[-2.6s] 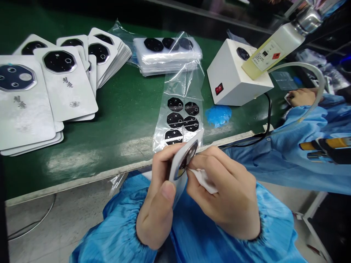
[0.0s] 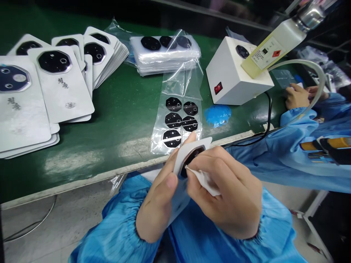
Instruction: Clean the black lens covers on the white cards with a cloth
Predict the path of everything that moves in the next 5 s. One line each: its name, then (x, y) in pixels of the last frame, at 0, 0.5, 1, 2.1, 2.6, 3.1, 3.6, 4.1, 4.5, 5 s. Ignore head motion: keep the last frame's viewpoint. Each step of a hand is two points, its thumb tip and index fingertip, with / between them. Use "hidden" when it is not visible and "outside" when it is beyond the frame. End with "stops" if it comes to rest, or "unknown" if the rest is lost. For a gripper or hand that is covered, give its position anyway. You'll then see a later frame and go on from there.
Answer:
white card with octagonal camera ring: (184, 181) (194, 197) (211, 181) (222, 203) (200, 195) (200, 194) (194, 190) (150, 172) (167, 188) (165, 189)
white cleaning cloth: (205, 181) (251, 199) (273, 235) (299, 242) (256, 222) (256, 219) (246, 211) hidden hidden hidden
left hand: (178, 168)/(192, 140) (168, 167)/(192, 140) (212, 149)/(225, 146) (202, 161)/(226, 142) (176, 170)/(200, 137) (173, 165)/(196, 136) (169, 154)/(200, 138) (133, 141)/(141, 121) (141, 159)/(172, 131) (134, 159)/(174, 129)
right hand: (195, 167)/(190, 173) (226, 185)/(231, 186) (249, 221)/(257, 224) (268, 229)/(279, 231) (244, 218)/(246, 219) (247, 217)/(245, 217) (228, 205)/(231, 205) (188, 128)/(194, 119) (188, 129)/(193, 118) (190, 131)/(193, 118)

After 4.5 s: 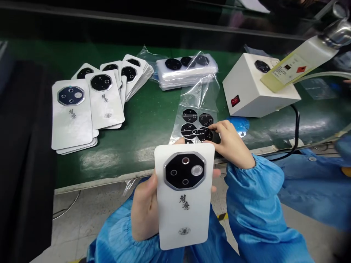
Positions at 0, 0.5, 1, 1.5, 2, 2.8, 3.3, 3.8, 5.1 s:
black octagonal lens cover: (205, 134) (205, 135) (206, 134) (209, 137) (222, 155) (220, 157) (191, 167) (189, 170) (188, 170)
left hand: (165, 168)/(189, 143) (159, 167)/(193, 142) (158, 162)/(194, 144) (161, 164)/(191, 141) (163, 164)/(175, 136) (176, 174)/(168, 137) (180, 173)/(176, 139) (186, 179)/(179, 141) (183, 172)/(187, 152)
right hand: (203, 140)/(208, 129) (205, 142)/(208, 129) (205, 141)/(209, 130) (207, 141)/(210, 128) (212, 172)/(227, 138) (212, 171)/(224, 141) (194, 180)/(200, 155) (191, 180)/(193, 159) (186, 185)/(193, 157)

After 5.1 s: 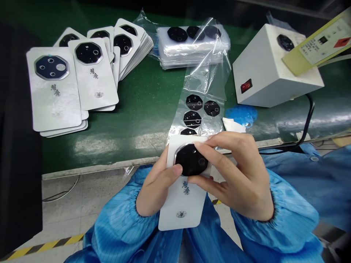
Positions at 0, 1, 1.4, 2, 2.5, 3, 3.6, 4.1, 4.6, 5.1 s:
white card with octagonal camera ring: (185, 186) (186, 186) (187, 186) (189, 188) (188, 186) (190, 186) (194, 180) (195, 185) (190, 181) (166, 180)
black octagonal lens cover: (191, 160) (194, 162) (195, 161) (194, 161) (192, 160) (194, 162) (198, 160) (197, 155) (191, 148) (168, 147)
left hand: (186, 161)/(190, 140) (183, 161)/(191, 147) (183, 161)/(190, 146) (182, 162)/(189, 146) (189, 168)/(188, 147) (191, 171)/(190, 143) (191, 168)/(193, 145) (190, 166)/(193, 165) (188, 161)/(186, 165) (154, 141)/(162, 161)
right hand: (188, 176)/(198, 146) (191, 179)/(196, 147) (192, 178)/(197, 147) (193, 182)/(195, 150) (193, 183)/(195, 146) (198, 180)/(197, 149) (210, 153)/(218, 162) (208, 162)/(212, 173) (193, 163)/(199, 171) (177, 157)/(166, 157)

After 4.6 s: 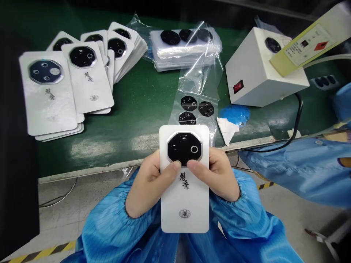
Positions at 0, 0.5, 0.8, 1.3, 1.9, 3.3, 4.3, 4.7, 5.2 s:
white card with octagonal camera ring: (185, 180) (163, 178) (123, 115) (106, 87) hidden (95, 80) stops
black octagonal lens cover: (184, 148) (165, 146) (113, 76) (93, 63) hidden (88, 61) stops
white card with octagonal camera ring: (49, 93) (49, 93) (49, 93) (51, 90) (90, 111) (221, 197) (165, 106) (162, 101) (158, 100)
blue protective film: (45, 72) (45, 72) (45, 72) (45, 73) (79, 66) (230, 178) (172, 84) (171, 81) (165, 80)
left hand: (182, 160)/(181, 165) (149, 143)/(158, 162) (78, 104)/(77, 92) (73, 109)/(50, 94) (94, 139)/(17, 104) (223, 171)/(218, 153) (172, 69)/(184, 66) (170, 64)/(183, 63) (161, 62)/(174, 60)
right hand: (187, 163)/(193, 170) (172, 157)/(161, 157) (117, 89)/(124, 89) (99, 62)/(107, 63) (90, 92)/(86, 100) (255, 169)/(253, 167) (201, 130)/(202, 123) (202, 128)/(203, 124) (203, 125)/(206, 123)

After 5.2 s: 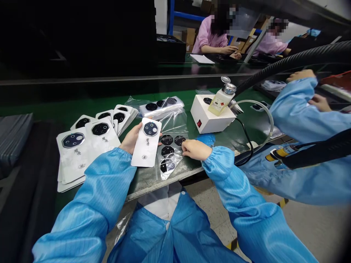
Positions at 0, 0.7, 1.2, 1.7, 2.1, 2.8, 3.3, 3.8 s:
white cleaning cloth: (203, 152) (203, 152) (203, 152) (201, 154) (182, 151) (179, 126) stops
white card with octagonal camera ring: (147, 142) (147, 143) (147, 143) (146, 144) (144, 143) (187, 187) (196, 196) (196, 197)
blue protective film: (150, 129) (151, 129) (150, 129) (149, 129) (145, 127) (190, 166) (200, 178) (198, 177)
left hand: (145, 123)/(154, 118) (145, 123)/(153, 118) (145, 123)/(153, 118) (146, 124)/(154, 120) (141, 121)/(149, 115) (180, 159)/(183, 148) (192, 172)/(194, 162) (188, 172)/(189, 162)
right hand: (182, 153)/(184, 151) (167, 157)/(168, 158) (195, 172)/(195, 175) (200, 149)/(201, 150) (181, 145)/(184, 146) (195, 165)/(194, 159) (206, 168)/(205, 172) (203, 177)/(202, 181)

